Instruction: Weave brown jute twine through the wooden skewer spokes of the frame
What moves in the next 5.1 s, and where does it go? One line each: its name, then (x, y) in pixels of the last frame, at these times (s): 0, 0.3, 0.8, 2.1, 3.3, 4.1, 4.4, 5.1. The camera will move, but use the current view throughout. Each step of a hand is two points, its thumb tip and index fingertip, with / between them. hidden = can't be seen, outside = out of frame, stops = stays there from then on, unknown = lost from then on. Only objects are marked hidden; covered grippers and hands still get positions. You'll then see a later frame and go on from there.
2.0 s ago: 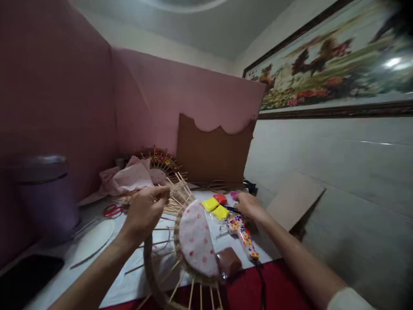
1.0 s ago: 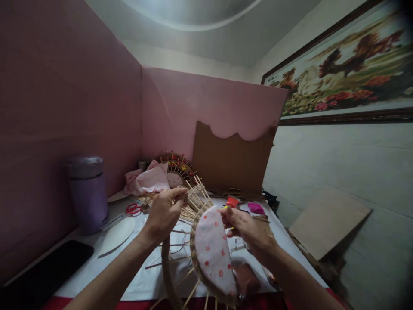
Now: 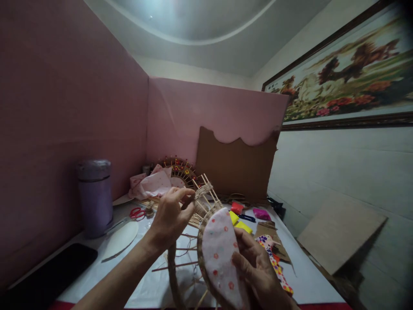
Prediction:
semicircular skewer frame with floral fabric and jute rim: (206, 256) (206, 255) (205, 255) (208, 253) (214, 251) (213, 242) stops
left hand: (191, 202)/(196, 197) (191, 202)/(196, 196) (189, 204)/(195, 197) (168, 188)/(175, 191) (187, 183)/(205, 191) (199, 189)/(207, 182) (207, 195)/(210, 194) (200, 193)/(201, 194)
right hand: (235, 253)/(225, 229) (237, 255)/(225, 230) (236, 254)/(225, 230) (236, 249)/(228, 228) (237, 244)/(231, 230) (237, 242)/(230, 231) stops

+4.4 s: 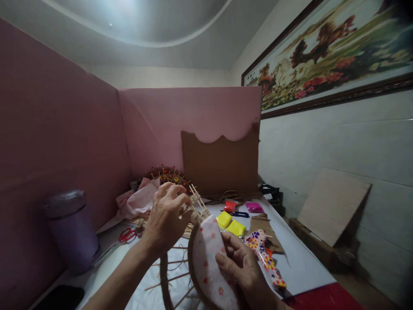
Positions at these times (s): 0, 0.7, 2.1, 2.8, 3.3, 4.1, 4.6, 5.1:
left hand: (189, 208)/(191, 207) (181, 208)/(183, 209) (170, 209)/(169, 212) (174, 220)/(185, 216) (176, 217)/(179, 213) (185, 210)/(192, 204) (188, 214)/(193, 207) (189, 215)/(196, 210)

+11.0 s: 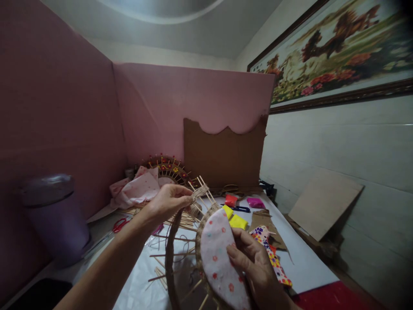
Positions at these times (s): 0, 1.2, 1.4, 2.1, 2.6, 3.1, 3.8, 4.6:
left hand: (195, 201)/(197, 201) (198, 196)/(196, 201) (199, 199)/(197, 199) (197, 194)/(196, 203) (197, 191)/(195, 203) (192, 195)/(192, 193) (193, 198)/(193, 202) (188, 184)/(187, 189)

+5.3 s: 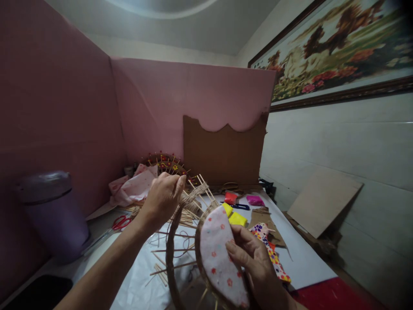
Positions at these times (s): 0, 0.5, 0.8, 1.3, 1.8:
left hand: (184, 177)/(179, 194) (193, 196)/(193, 197) (190, 191)/(190, 196) (176, 174)/(175, 185) (185, 175)/(180, 184)

